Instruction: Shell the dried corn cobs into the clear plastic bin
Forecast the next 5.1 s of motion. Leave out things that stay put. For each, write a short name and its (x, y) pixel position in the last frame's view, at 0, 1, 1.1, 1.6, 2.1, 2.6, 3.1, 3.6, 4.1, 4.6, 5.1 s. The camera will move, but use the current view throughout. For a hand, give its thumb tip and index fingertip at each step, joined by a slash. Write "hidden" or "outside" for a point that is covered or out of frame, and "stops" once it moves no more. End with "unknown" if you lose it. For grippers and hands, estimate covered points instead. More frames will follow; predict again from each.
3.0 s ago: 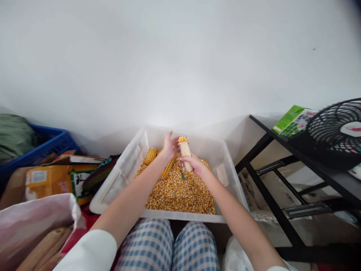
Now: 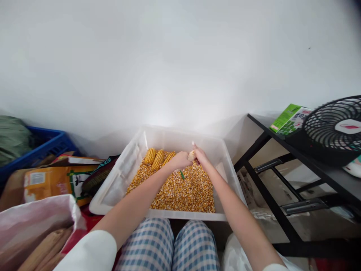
pale, nearly shelled corn cob: (191, 157) (189, 155) (189, 155) (188, 155) (188, 156) (185, 157) stops
left hand: (190, 164)/(190, 163) (187, 159)/(187, 154) (187, 159)/(186, 153) (189, 160)/(188, 154) (192, 161)/(193, 162) (191, 162)/(192, 162) (190, 161)/(192, 164) (189, 155)/(190, 162) (194, 158)/(192, 161) (191, 158)/(191, 160) (191, 160)/(190, 161)

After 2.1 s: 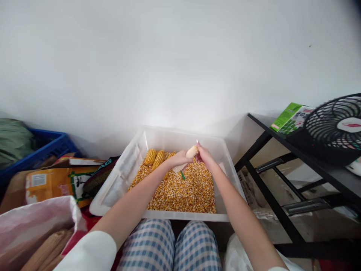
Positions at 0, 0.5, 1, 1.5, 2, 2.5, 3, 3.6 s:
right hand: (196, 144)/(194, 152) (195, 145)/(192, 152) (192, 148)/(191, 150) (193, 146)/(192, 152) (192, 152)/(191, 144) (195, 151)/(191, 142) (194, 151)/(191, 144) (192, 150)/(190, 146)

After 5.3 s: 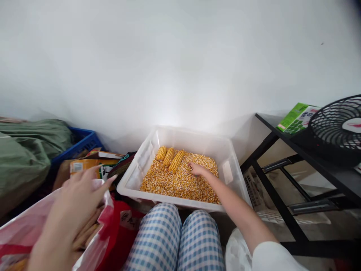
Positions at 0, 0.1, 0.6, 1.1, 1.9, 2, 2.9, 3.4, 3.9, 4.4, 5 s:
full yellow corn cob: (177, 161) (177, 161) (178, 159) (185, 150) (191, 143) (188, 141) (185, 138) stops
small green-handled screwdriver: hidden hidden (200, 165) (205, 147) (214, 138) (212, 137) (202, 144) (203, 145) (204, 146) (202, 149) (201, 153)
left hand: (126, 171)/(119, 161) (139, 166)/(134, 157) (183, 163)/(179, 157) (188, 149)/(186, 150) (191, 132)/(197, 138) (188, 132)/(194, 137) (182, 127)/(191, 134) (184, 128)/(191, 135) stops
right hand: (193, 173)/(189, 168) (195, 172)/(190, 169) (200, 164)/(196, 164) (202, 148)/(203, 144) (213, 135)/(208, 137) (211, 135)/(208, 137) (198, 141)/(197, 144) (199, 141)/(198, 146) (201, 141)/(199, 147) (198, 144)/(197, 151) (195, 148)/(195, 155)

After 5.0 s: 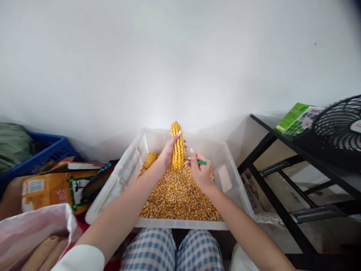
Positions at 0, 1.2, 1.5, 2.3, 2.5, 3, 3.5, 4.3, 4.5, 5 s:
full yellow corn cob: (178, 145) (182, 148) (184, 148) (167, 141) (167, 140) (168, 140) (171, 142) (173, 143) stops
small green-handled screwdriver: (197, 161) (198, 153) (198, 153) (192, 151) (193, 153) (190, 156) stops
left hand: (180, 134)/(185, 139) (188, 140)/(190, 142) (191, 143)/(191, 143) (166, 128)/(171, 132) (166, 128)/(171, 130) (169, 130)/(172, 131) (175, 133)/(175, 133) (179, 135)/(178, 134) stops
right hand: (191, 156)/(191, 164) (191, 148)/(191, 156) (191, 150)/(190, 157) (196, 145)/(188, 151) (192, 149)/(186, 153) (188, 153)/(182, 157) (186, 154)/(181, 159) (189, 152)/(185, 159) stops

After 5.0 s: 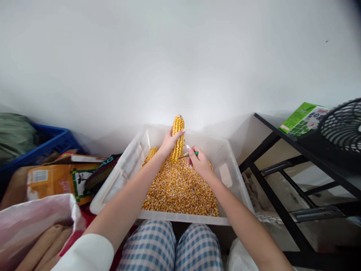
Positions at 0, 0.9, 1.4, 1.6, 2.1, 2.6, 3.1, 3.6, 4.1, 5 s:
full yellow corn cob: (177, 139) (183, 141) (186, 143) (183, 141) (178, 139) (174, 138) (171, 138) stops
small green-handled screwdriver: (192, 154) (194, 151) (196, 152) (195, 152) (195, 152) (205, 148) hidden hidden hidden (189, 155)
left hand: (184, 131)/(183, 130) (193, 137)/(189, 133) (196, 141)/(191, 133) (191, 136)/(186, 130) (183, 130)/(180, 129) (174, 126)/(173, 128) (168, 125)/(170, 127) (169, 128)/(168, 129) (163, 124)/(170, 128) (164, 125)/(172, 129)
right hand: (190, 150)/(188, 156) (191, 148)/(191, 153) (193, 147)/(191, 154) (196, 146)/(193, 153) (194, 147)/(192, 153) (204, 141)/(200, 148) (184, 151)/(183, 161) (187, 153)/(184, 162) unknown

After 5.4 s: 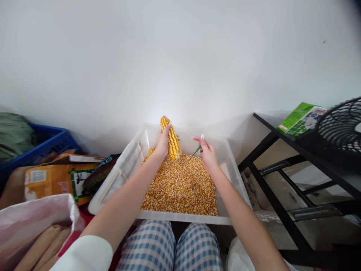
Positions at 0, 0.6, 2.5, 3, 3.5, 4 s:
full yellow corn cob: (171, 139) (174, 139) hidden (178, 142) (177, 142) (175, 142)
right hand: (203, 138)/(194, 140) (199, 142)/(194, 144) (195, 147)/(190, 152) (203, 143)/(197, 148) (201, 144)/(194, 148) (195, 150)/(188, 151)

